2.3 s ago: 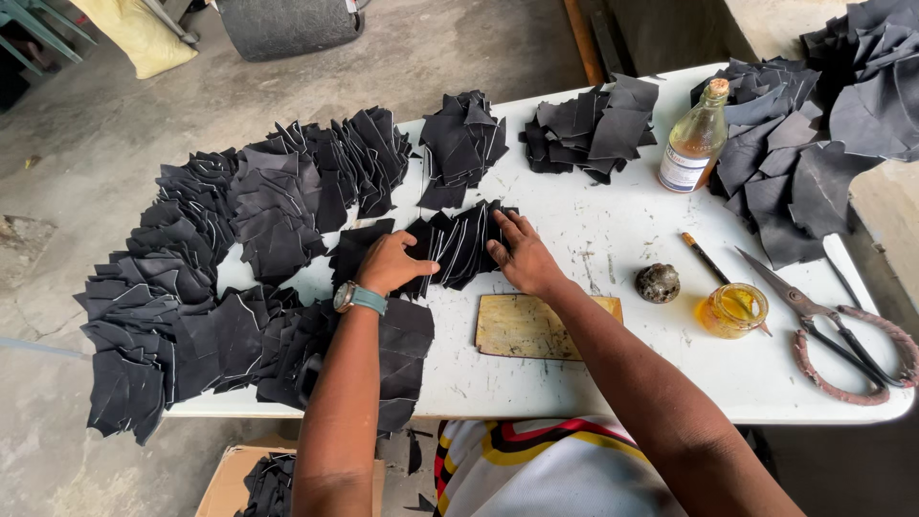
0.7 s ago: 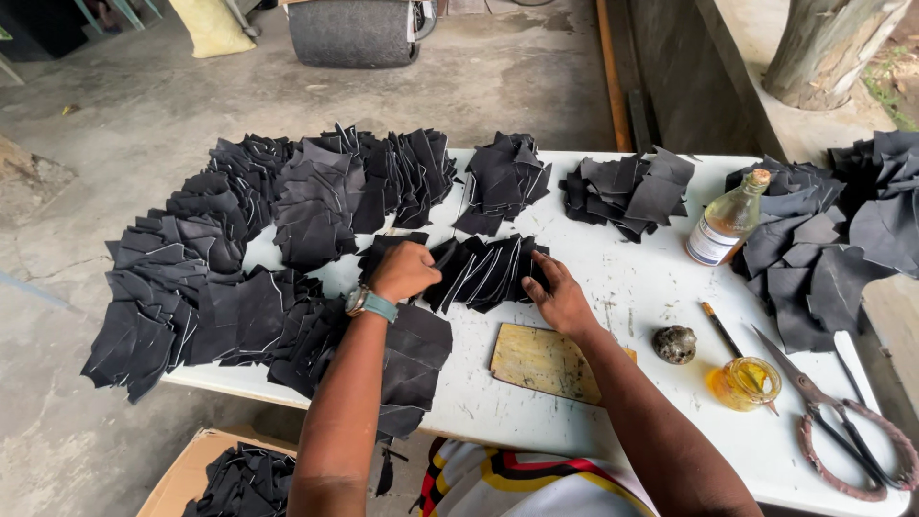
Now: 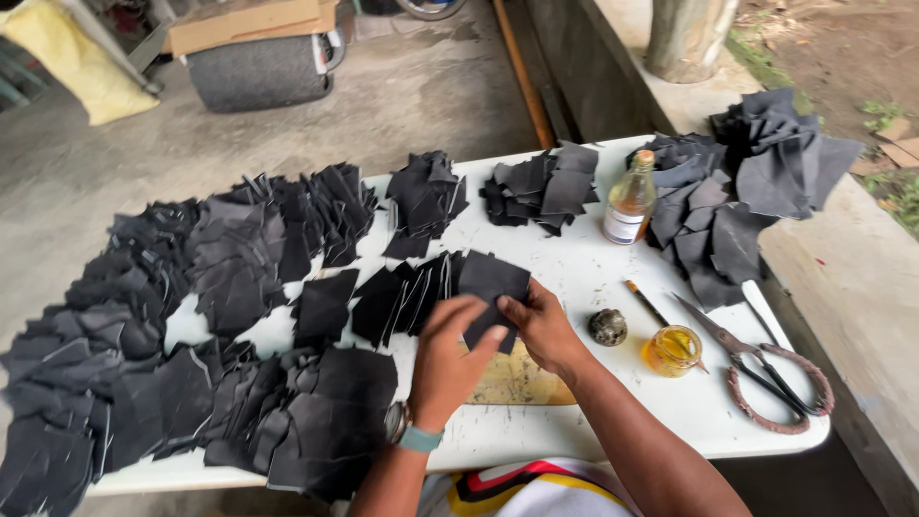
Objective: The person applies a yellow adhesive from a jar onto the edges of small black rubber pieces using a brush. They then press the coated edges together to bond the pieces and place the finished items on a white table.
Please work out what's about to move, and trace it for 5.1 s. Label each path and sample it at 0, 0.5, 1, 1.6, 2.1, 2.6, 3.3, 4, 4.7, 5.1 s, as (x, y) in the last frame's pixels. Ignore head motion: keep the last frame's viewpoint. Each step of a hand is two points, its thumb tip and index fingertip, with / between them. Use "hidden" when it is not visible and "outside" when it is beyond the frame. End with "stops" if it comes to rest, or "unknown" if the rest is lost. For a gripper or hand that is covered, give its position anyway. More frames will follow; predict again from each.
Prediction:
small stack of black rubber pieces: (492, 294) (494, 321) (497, 342) (498, 341) (520, 337) (557, 364) (544, 354) (545, 371) (565, 373) (577, 378)
left hand: (497, 331)/(480, 307) (469, 318)/(467, 307) (469, 328)/(476, 311) (472, 329)/(474, 317) (516, 351)/(522, 320) (513, 376)/(531, 380) (514, 372)/(545, 369) (543, 375)/(543, 334) (561, 372)/(568, 331) (573, 380)/(582, 338)
right hand: (500, 298)/(493, 278) (523, 335)/(529, 325) (530, 347)/(531, 323) (532, 349)/(526, 329) (543, 361)/(556, 315) (554, 379)/(558, 368) (651, 361)/(660, 326) (649, 377)/(658, 346) (703, 413)/(663, 351) (659, 408)/(626, 340)

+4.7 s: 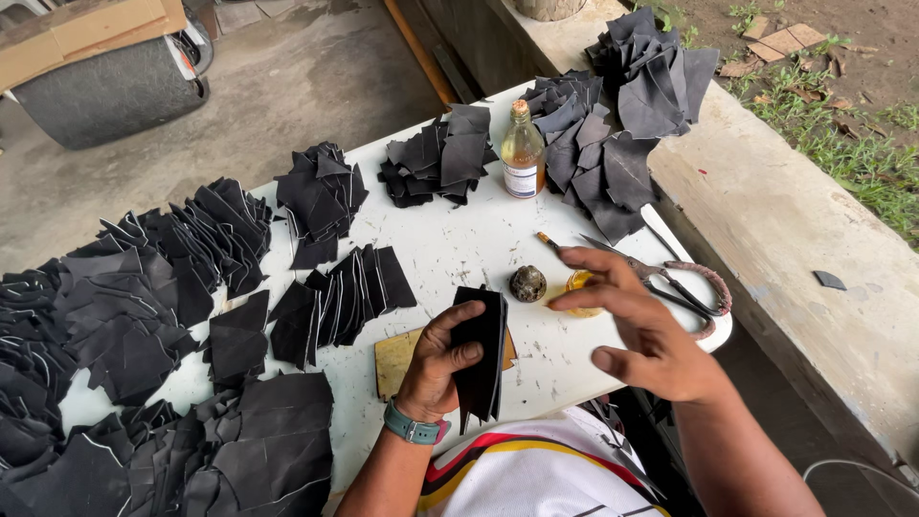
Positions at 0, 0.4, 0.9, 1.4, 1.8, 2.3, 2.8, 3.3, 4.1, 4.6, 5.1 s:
small stack of black rubber pieces: (480, 352) (488, 355) (480, 351) (473, 341) (469, 337) (463, 328) (470, 350) (456, 336) (466, 352) (468, 345) (454, 330)
left hand: (479, 350)/(480, 306) (489, 356)/(492, 312) (480, 349)/(480, 309) (471, 338)/(469, 297) (471, 331)/(466, 290) (464, 324)/(459, 288) (470, 347)/(468, 306) (452, 330)/(446, 293) (461, 349)/(457, 306) (460, 346)/(455, 300) (447, 329)/(433, 291)
right hand: (600, 365)/(560, 311) (565, 367)/(523, 309) (544, 371)/(516, 308) (533, 400)/(509, 352) (519, 394)/(495, 343) (513, 438)/(487, 390) (511, 351)/(493, 293) (512, 430)/(490, 389) (506, 362)/(492, 293) (508, 378)/(479, 321) (512, 393)/(474, 333)

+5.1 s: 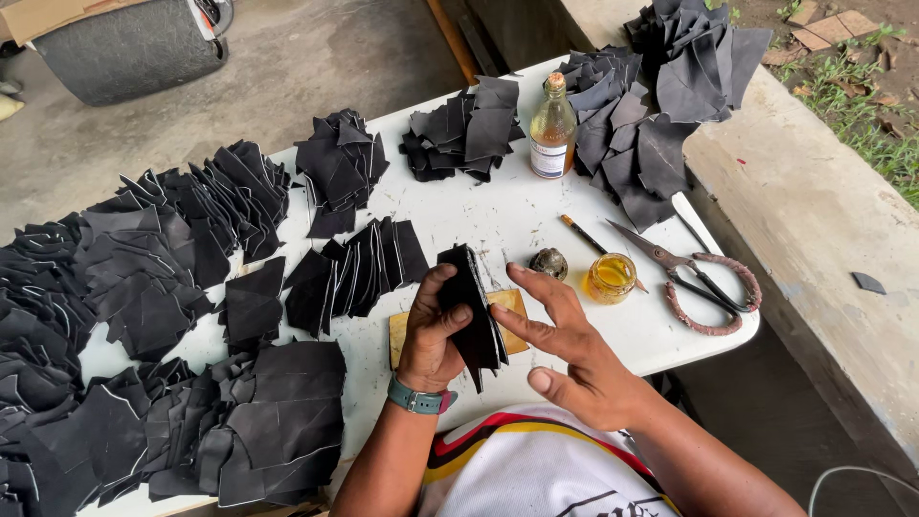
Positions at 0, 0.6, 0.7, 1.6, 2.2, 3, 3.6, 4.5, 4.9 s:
small stack of black rubber pieces: (472, 312) (465, 305) (470, 308) (480, 332) (467, 317) (463, 304) (475, 329) (462, 310) (462, 309)
left hand: (466, 310)/(453, 270) (462, 305)/(445, 263) (467, 307)/(452, 266) (474, 331)/(471, 284) (464, 313)/(452, 277) (461, 303)/(446, 265) (473, 332)/(470, 288) (460, 308)/(448, 268) (455, 306)/(442, 266)
right hand: (533, 378)/(496, 315) (524, 399)/(509, 345) (524, 395)/(505, 332) (517, 340)/(501, 277) (514, 393)/(501, 351) (522, 422)/(499, 359) (511, 352)/(498, 285) (516, 415)/(499, 355) (517, 414)/(504, 355)

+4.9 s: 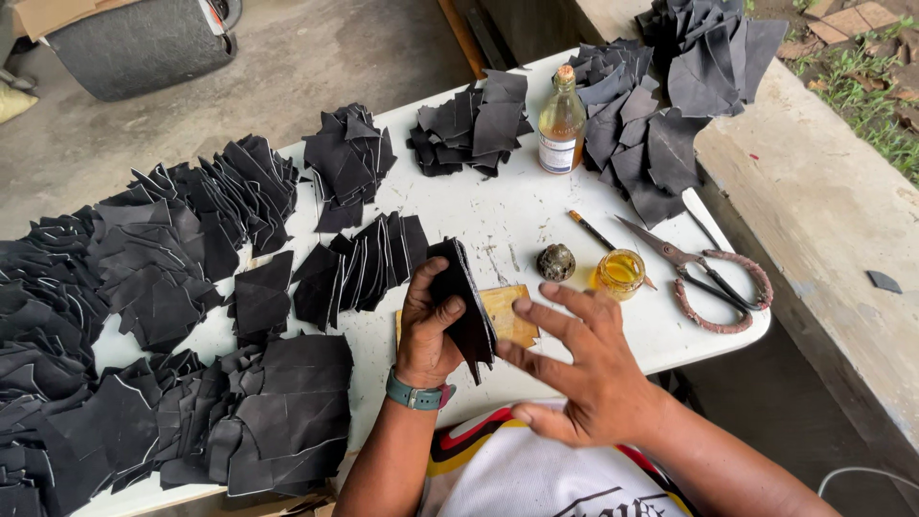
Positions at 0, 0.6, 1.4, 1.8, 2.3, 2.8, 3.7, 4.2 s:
small stack of black rubber pieces: (464, 304) (483, 236) (540, 196) (513, 205) stops
stack of wider black rubber pieces: (314, 286) (314, 286) (314, 286) (325, 284) (277, 275) (474, 264) (498, 331) (470, 289)
left hand: (458, 302)/(445, 262) (481, 232)/(474, 201) (525, 200)/(514, 179) (352, 250)/(339, 250) (292, 287)/(289, 276) (495, 314)/(491, 296) (460, 334)/(479, 321) (474, 302)/(476, 275)
right hand: (518, 410)/(506, 351) (608, 344)/(609, 292) (601, 318)/(608, 276) (530, 331)/(530, 289) (504, 334)/(504, 285) (498, 296)/(525, 225) (607, 301)/(606, 264) (601, 309)/(603, 273)

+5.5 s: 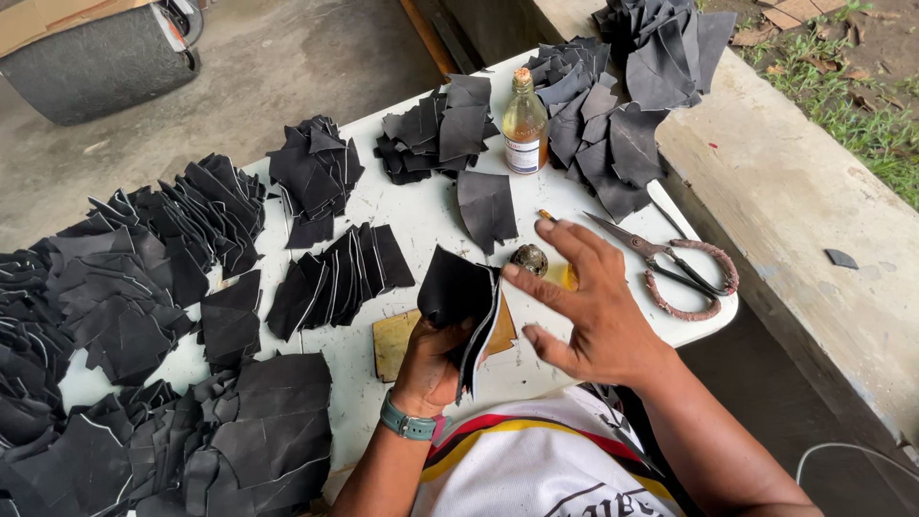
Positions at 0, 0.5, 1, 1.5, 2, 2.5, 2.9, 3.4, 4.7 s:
stack of wider black rubber pieces: (462, 306) (458, 308) (452, 305) (445, 308) (443, 308) (442, 296) (434, 287) (431, 293) (450, 291)
left hand: (464, 321)/(468, 310) (467, 317)/(470, 291) (460, 319)/(461, 293) (455, 317)/(454, 287) (450, 313)/(447, 289) (452, 305)/(437, 277) (453, 312)/(450, 279) (448, 311)/(450, 280) (464, 308)/(464, 280)
right hand: (532, 335)/(513, 279) (521, 356)/(500, 304) (514, 340)/(501, 291) (515, 354)/(503, 310) (598, 287)/(591, 271) (526, 333)/(539, 256) (492, 329)/(506, 250) (496, 385)/(478, 334) (595, 323)/(590, 288)

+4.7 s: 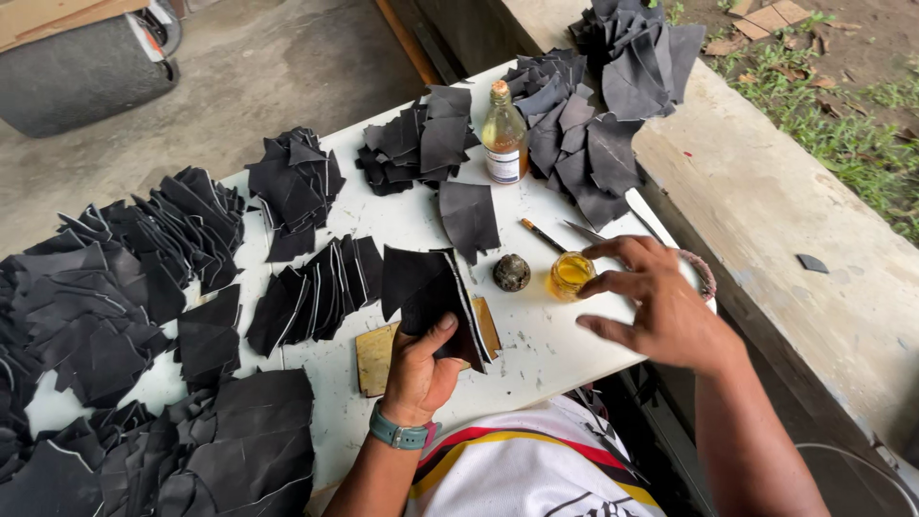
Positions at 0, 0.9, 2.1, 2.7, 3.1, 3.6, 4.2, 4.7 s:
stack of wider black rubber pieces: (435, 299) (422, 289) (417, 289) (415, 288) (415, 290) (434, 299) (449, 308) (434, 299)
left hand: (450, 316)/(449, 287) (443, 303)/(444, 279) (440, 308)/(441, 281) (436, 306)/(432, 278) (437, 307)/(436, 279) (449, 323)/(455, 306) (456, 339)/(462, 315) (449, 321)/(453, 294)
right hand: (581, 329)/(575, 294) (512, 417)/(487, 372) (501, 392)/(484, 326) (491, 394)/(472, 332) (485, 389)/(470, 337) (491, 374)/(476, 318) (506, 342)/(488, 278) (488, 396)/(470, 345)

